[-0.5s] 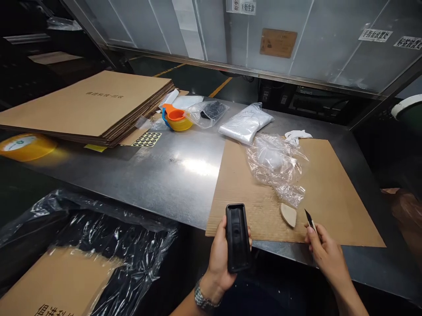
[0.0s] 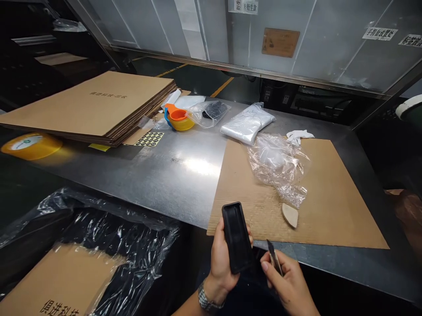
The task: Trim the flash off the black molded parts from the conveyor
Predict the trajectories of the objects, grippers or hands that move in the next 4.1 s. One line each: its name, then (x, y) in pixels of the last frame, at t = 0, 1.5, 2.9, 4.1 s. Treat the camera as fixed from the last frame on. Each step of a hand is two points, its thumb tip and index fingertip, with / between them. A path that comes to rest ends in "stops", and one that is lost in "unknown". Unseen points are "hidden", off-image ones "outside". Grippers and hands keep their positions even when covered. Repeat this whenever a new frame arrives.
black molded plastic housing: (237, 237) (250, 254) (256, 277) (250, 257)
cream utility knife: (276, 263) (282, 258) (296, 254) hidden
left hand: (227, 218)/(247, 226) (241, 228)/(258, 249) (257, 243)/(271, 281) (239, 230)/(250, 231)
right hand: (263, 261)/(265, 273) (263, 260)/(264, 245) (275, 249)/(269, 249) unknown

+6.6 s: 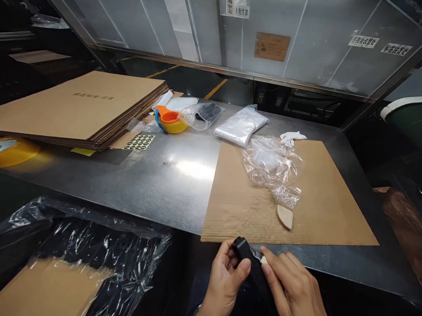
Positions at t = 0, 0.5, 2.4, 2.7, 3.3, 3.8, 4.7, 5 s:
black molded plastic housing: (255, 274) (256, 273) (260, 214) (260, 214) (260, 214) (260, 214) (259, 220) (263, 227)
cream utility knife: (268, 264) (270, 257) hidden (323, 233) stops
small clear plastic film piece: hidden hidden (282, 176) (280, 200) (281, 231) (273, 216) (236, 187) (227, 186)
right hand: (267, 269)/(259, 249) (268, 254)/(259, 246) (282, 171)/(284, 174) (283, 191)/(277, 197) (301, 232)/(293, 213) (293, 224)/(285, 228) (260, 209)/(260, 209) (265, 226)/(264, 230)

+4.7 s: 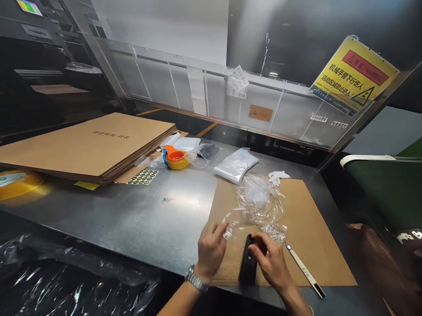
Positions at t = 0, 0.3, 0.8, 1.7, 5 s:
black molded plastic housing: (249, 260) (253, 268) (238, 270) (235, 248) hidden
small clear plastic film piece: (230, 226) (221, 224) (229, 231) (240, 242) hidden
left hand: (221, 233)/(230, 225) (218, 230)/(222, 222) (218, 242)/(226, 236) (250, 261)/(255, 257) (255, 244)/(253, 232)
right hand: (250, 247)/(250, 246) (254, 265)/(254, 270) (242, 257)/(241, 273) (255, 251)/(251, 240) (271, 266)/(265, 248)

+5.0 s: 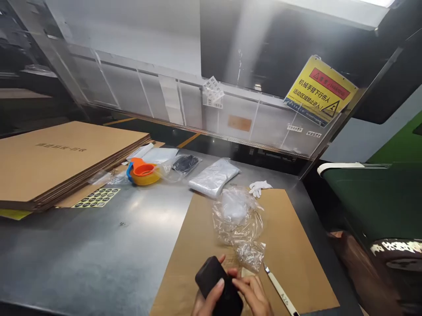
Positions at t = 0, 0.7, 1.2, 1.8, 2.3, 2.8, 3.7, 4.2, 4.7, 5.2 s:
black molded plastic housing: (218, 286) outside outside outside outside outside (188, 314) (194, 315) (190, 309) (182, 304)
cream utility knife: (282, 292) (282, 292) (282, 292) (282, 292) (282, 292) (282, 292) (282, 292) (282, 292) (273, 287) outside
beige wedge-shaped block: (248, 276) outside outside outside outside outside (225, 308) (237, 278) stops
left hand: (219, 280)/(223, 259) outside outside/(213, 288) (196, 285)/(228, 293) (197, 304)/outside (202, 290)/(226, 303) (189, 281)/(198, 291) (201, 305)/(199, 291) (180, 282)/(204, 287) (165, 280)/(188, 264)
right hand: (238, 306)/(234, 280) outside outside/(214, 304) outside/(229, 311) outside outside outside/(224, 299) (246, 282)/(248, 269) (270, 287)/(267, 288) outside

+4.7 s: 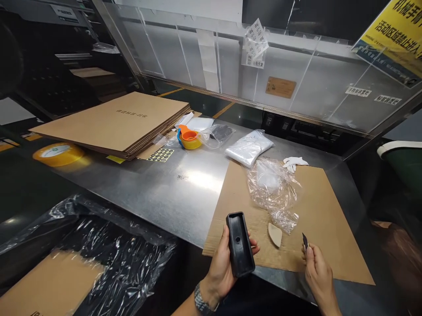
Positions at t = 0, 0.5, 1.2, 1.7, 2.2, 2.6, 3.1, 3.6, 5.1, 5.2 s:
black molded plastic housing: (240, 244) (235, 239) (233, 239) (231, 239) (232, 239) (232, 238) (226, 238) (221, 238) (232, 240) (232, 240)
cream utility knife: (308, 250) (252, 289) (250, 288) (249, 288) (250, 286) (249, 287) (253, 278) (250, 281) (259, 273) (257, 284)
left hand: (230, 225)/(250, 232) (221, 220)/(235, 213) (220, 224)/(226, 210) (219, 225)/(222, 209) (219, 226)/(223, 209) (217, 228)/(220, 210) (207, 232)/(212, 211) (199, 242)/(202, 215) (219, 222)/(234, 216) (219, 222)/(228, 210)
right hand: (306, 249)/(300, 249) (248, 286)/(252, 312) (246, 285)/(253, 315) (244, 284)/(246, 314) (247, 283)/(254, 311) (245, 281)/(248, 312) (255, 288)/(249, 272) (261, 283)/(250, 268) (262, 287)/(254, 264) (259, 291)/(252, 269)

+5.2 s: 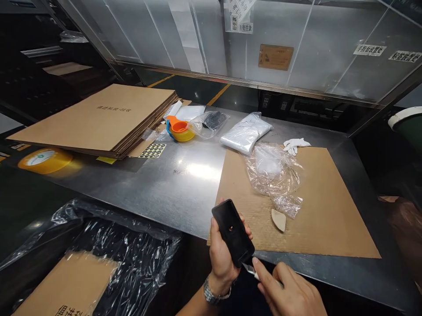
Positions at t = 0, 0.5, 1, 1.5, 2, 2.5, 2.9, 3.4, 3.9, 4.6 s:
black molded plastic housing: (233, 233) (234, 234) (235, 232) (236, 234) (239, 235) (240, 234) (241, 235) (239, 232) (248, 236) (255, 246)
cream utility knife: (260, 277) (260, 281) (268, 268) (267, 274) (269, 274) (274, 270) (269, 269) (265, 297) (265, 273) (271, 269)
left hand: (217, 216)/(227, 202) (216, 219)/(221, 201) (221, 214)/(229, 201) (221, 215)/(228, 200) (226, 216)/(232, 202) (230, 212)/(241, 204) (231, 212)/(237, 202) (226, 213)/(233, 199) (237, 214)/(257, 226) (249, 220)/(265, 239)
right hand: (265, 280)/(256, 259) (263, 283)/(256, 265) (275, 276)/(267, 254) (274, 280)/(265, 258) (278, 278)/(269, 259) (281, 277)/(272, 259) (276, 276)/(268, 261) (262, 283)/(255, 306) (255, 273)/(250, 280) (261, 270)/(260, 279)

